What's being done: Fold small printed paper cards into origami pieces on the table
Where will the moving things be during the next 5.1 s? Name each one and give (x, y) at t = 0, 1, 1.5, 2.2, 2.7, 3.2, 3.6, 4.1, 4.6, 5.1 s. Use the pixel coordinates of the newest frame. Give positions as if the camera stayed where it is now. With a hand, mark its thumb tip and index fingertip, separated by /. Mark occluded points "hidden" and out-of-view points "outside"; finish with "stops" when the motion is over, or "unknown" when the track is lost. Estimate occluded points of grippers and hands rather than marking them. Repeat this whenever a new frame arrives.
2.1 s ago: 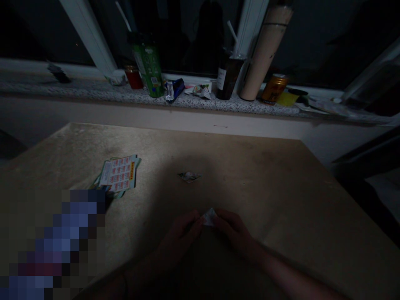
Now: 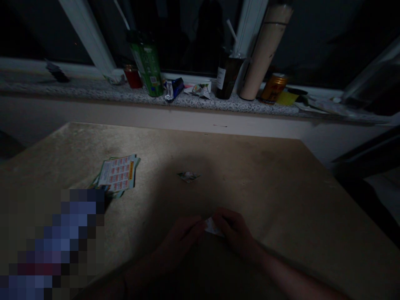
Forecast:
printed paper card folded into an origami boat: (212, 226) (204, 214) (203, 212) (201, 213) (205, 212) (208, 216) (207, 217) (208, 215) (208, 214) (204, 216)
left hand: (204, 222)/(199, 241) (198, 212)/(193, 231) (198, 212)/(197, 228) (203, 221)/(204, 205) (204, 222)/(207, 203) (208, 229)/(212, 210) (209, 230)/(212, 209) (209, 226)/(212, 208) (207, 220)/(214, 215) (203, 218)/(210, 230)
right hand: (213, 215)/(217, 231) (210, 219)/(219, 235) (212, 218)/(217, 231) (208, 224)/(210, 240) (215, 223)/(214, 224) (211, 225)/(207, 211) (211, 227)/(206, 213) (214, 222)/(208, 212) (217, 224)/(210, 210) (216, 230)/(209, 219)

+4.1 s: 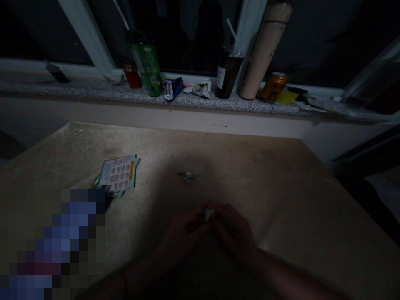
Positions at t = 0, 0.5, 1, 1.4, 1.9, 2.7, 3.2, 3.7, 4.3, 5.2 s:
printed paper card folded into an origami boat: (209, 214) (209, 214) (205, 215) (204, 214) (204, 213) (203, 216) (206, 220) (207, 222) (210, 228) (212, 226)
left hand: (210, 226)/(213, 207) (208, 220)/(214, 214) (204, 218)/(211, 230) (199, 220)/(205, 226) (208, 227)/(209, 224) (209, 226)/(211, 228) (212, 228)/(211, 233) (212, 230)/(212, 250) (216, 241)/(210, 257) (212, 239)/(204, 254)
right hand: (215, 221)/(209, 211) (218, 223)/(210, 210) (216, 230)/(210, 218) (214, 228)/(205, 218) (213, 230)/(202, 220) (219, 227)/(208, 215) (214, 223)/(208, 224) (213, 218)/(214, 229) (211, 224)/(211, 239) (208, 230)/(214, 244)

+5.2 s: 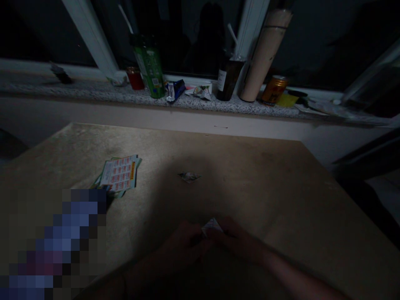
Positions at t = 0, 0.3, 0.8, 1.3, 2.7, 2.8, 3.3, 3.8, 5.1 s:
left hand: (212, 240)/(204, 255) (205, 223)/(203, 243) (204, 218)/(203, 240) (205, 220)/(202, 240) (215, 240)/(202, 263) (214, 240)/(202, 263) (212, 230)/(205, 258) (205, 222)/(209, 218) (200, 219)/(205, 220)
right hand: (208, 230)/(214, 245) (207, 231)/(213, 244) (206, 232)/(208, 246) (206, 234)/(207, 253) (211, 227)/(209, 236) (211, 226)/(209, 232) (211, 223)/(210, 230) (210, 223)/(209, 225) (216, 217)/(216, 224)

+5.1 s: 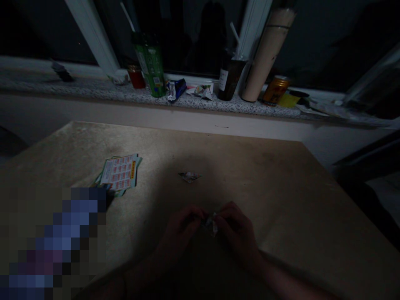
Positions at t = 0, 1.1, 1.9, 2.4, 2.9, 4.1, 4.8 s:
left hand: (200, 219)/(206, 220) (205, 220)/(192, 219) (205, 220)/(200, 210) (210, 226)/(207, 241) (209, 227)/(203, 247) (202, 218)/(201, 240) (209, 226)/(204, 246)
right hand: (217, 217)/(216, 224) (222, 216)/(222, 220) (209, 222)/(210, 230) (211, 225)/(211, 233) (212, 222)/(212, 235) (210, 221)/(211, 235) (213, 217)/(212, 224)

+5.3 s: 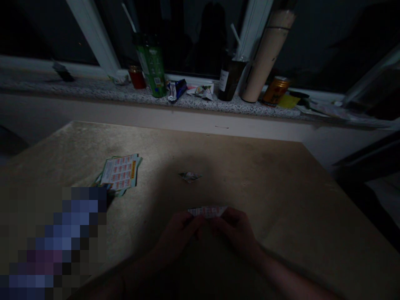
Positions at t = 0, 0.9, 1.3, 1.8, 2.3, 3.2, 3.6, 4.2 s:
left hand: (203, 216)/(199, 237) (198, 209)/(202, 237) (196, 208)/(203, 211) (197, 209)/(207, 205) (197, 211)/(205, 208) (194, 206)/(200, 206) (193, 207)/(197, 203) (194, 207)/(196, 198)
right hand: (212, 216)/(213, 224) (221, 216)/(216, 203) (229, 213)/(217, 207) (220, 217)/(208, 213) (217, 217)/(207, 212) (223, 209)/(222, 209) (223, 209)/(219, 205) (224, 208)/(221, 206)

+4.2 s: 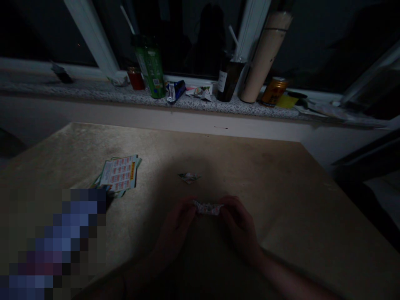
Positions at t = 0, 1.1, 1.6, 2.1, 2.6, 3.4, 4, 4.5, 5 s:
printed paper card folded into an origami boat: (208, 208) (213, 198) (216, 181) (214, 178) (209, 181) stops
left hand: (193, 207)/(196, 199) (197, 211)/(202, 195) (202, 183)/(207, 181) (201, 178)/(204, 178) (199, 181)/(201, 181) (199, 181)/(204, 176) (183, 208)/(191, 199) (160, 222)/(169, 206) (143, 215)/(148, 202)
right hand: (224, 208)/(220, 207) (228, 201)/(225, 198) (229, 184)/(227, 182) (226, 180)/(223, 178) (223, 181)/(219, 180) (224, 180)/(220, 175) (214, 202)/(206, 194) (179, 224)/(168, 205) (157, 210)/(147, 202)

